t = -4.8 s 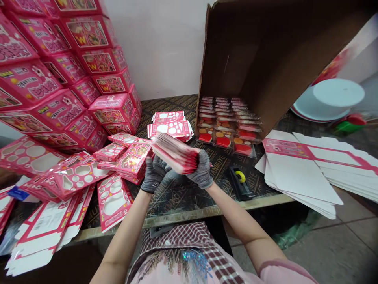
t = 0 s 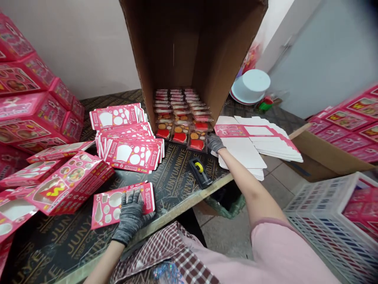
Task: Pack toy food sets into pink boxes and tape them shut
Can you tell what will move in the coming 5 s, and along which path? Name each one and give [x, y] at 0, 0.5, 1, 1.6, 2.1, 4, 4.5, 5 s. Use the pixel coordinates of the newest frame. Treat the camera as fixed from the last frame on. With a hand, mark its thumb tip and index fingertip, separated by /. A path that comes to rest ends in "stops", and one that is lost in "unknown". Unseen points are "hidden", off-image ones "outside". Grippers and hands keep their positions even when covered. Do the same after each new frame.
pink window box: [123, 205] [122, 201] [115, 208] [115, 208] [127, 199] [154, 196] [155, 196] [157, 198]
clear toy food tray: [197, 141] [203, 129] [164, 174] [167, 184] [167, 168] [146, 173] hidden hidden
left hand: [149, 212]/[142, 200] [140, 202]/[137, 195] [135, 217]/[129, 204] [130, 219]/[136, 186] [139, 208]/[132, 173] [132, 178]/[144, 170] [140, 181]/[146, 177] [142, 191]/[143, 188]
right hand: [201, 142]/[202, 139] [201, 134]/[201, 126] [176, 175]/[178, 160] [162, 176]/[166, 173] [175, 161]/[175, 147] [153, 175]/[156, 172] [167, 169]/[166, 162] [167, 175]/[166, 174]

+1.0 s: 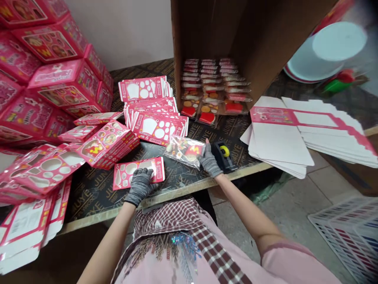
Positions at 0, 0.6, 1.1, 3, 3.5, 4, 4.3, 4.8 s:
pink window box: [139, 173] [139, 173] [150, 167] [175, 168] [177, 168] [179, 171] stops
clear toy food tray: [185, 151] [187, 160] [193, 144] [171, 145] hidden hidden hidden hidden
left hand: [155, 183]/[150, 172] [151, 184]/[157, 158] [160, 176]/[155, 144] [157, 148]/[167, 143] [164, 153]/[169, 150] [166, 161]/[166, 159] [172, 164]/[169, 159] [171, 168]/[172, 167]
right hand: [197, 154]/[201, 140] [183, 152]/[186, 151] [200, 138]/[201, 124] [177, 149]/[178, 147] [192, 145]/[191, 138] [191, 151]/[190, 150] [188, 156]/[187, 156] [189, 157]/[189, 158]

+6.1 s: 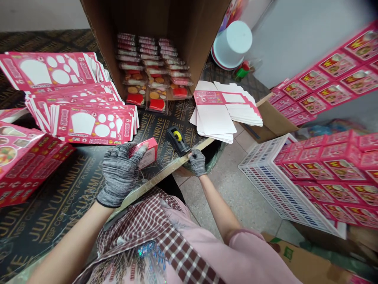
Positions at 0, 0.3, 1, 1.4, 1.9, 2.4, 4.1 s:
pink window box: [142, 154] [145, 155] [145, 154] [130, 163] [128, 156] [123, 161] [118, 169]
left hand: [136, 158]/[146, 147] [137, 161]/[143, 144] [141, 152]/[140, 148] [108, 175]/[94, 159] [140, 155]/[153, 143] [128, 143]/[130, 138] [82, 178]/[62, 158]
right hand: [189, 154]/[192, 156] [175, 155]/[169, 154] [148, 160]/[156, 168] [189, 147]/[190, 147] [185, 147]/[185, 147] [190, 154]/[191, 156] [139, 170]/[132, 164]

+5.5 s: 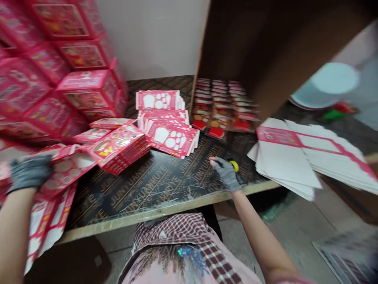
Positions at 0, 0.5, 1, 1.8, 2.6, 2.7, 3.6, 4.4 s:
pink window box: hidden [142, 191] [157, 185] [167, 175] [159, 175] [162, 173] [175, 178] [199, 179]
clear toy food tray: [217, 129] [219, 125] [217, 153] [212, 158] [206, 163] [206, 166] [205, 178] [197, 157]
left hand: [84, 157]/[84, 161] [148, 187]/[150, 185] [171, 201]/[177, 172] [181, 189]/[174, 156] [168, 188]/[164, 158] [170, 187]/[166, 157] [182, 192]/[189, 168] [185, 164]/[188, 159]
right hand: [212, 161]/[210, 159] [211, 132]/[214, 128] [228, 138]/[223, 131] [216, 162]/[221, 145] [205, 158]/[202, 148] [206, 162]/[203, 150] [210, 178]/[200, 157] [210, 157]/[200, 155]

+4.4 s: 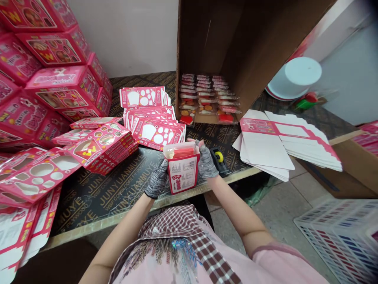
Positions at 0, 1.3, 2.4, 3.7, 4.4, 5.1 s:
pink window box: [183, 171] [188, 173] [194, 163] [196, 160] [197, 156] [190, 159]
left hand: [168, 158]/[172, 153] [178, 169]/[178, 168] [184, 160]/[196, 153] [186, 161]/[195, 156] [176, 167]/[167, 142] [183, 158]/[191, 152]
right hand: [191, 149]/[184, 149] [194, 154]/[194, 158] [232, 167]/[234, 168] [203, 161]/[192, 163] [216, 159]/[203, 159] [224, 169]/[227, 171]

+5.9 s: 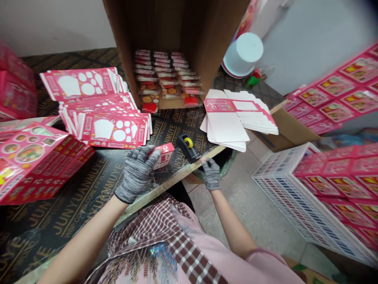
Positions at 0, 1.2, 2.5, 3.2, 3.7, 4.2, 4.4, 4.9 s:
pink window box: [159, 156] [171, 161] [4, 155] [5, 165] stops
pink window box: hidden hidden hidden hidden hidden hidden [141, 173] [119, 171]
clear toy food tray: [150, 105] [150, 105] [150, 105] [150, 105] [150, 105] [153, 96] [164, 98] [165, 132]
left hand: [149, 159]/[160, 149] [160, 171]/[159, 162] [24, 144]/[17, 144] unknown
right hand: [200, 157]/[198, 160] [166, 165]/[169, 159] [145, 178]/[140, 175] [146, 173]/[141, 170] [158, 123]/[159, 112] [162, 100]/[164, 100] [174, 93]/[180, 99] [176, 137]/[178, 123]

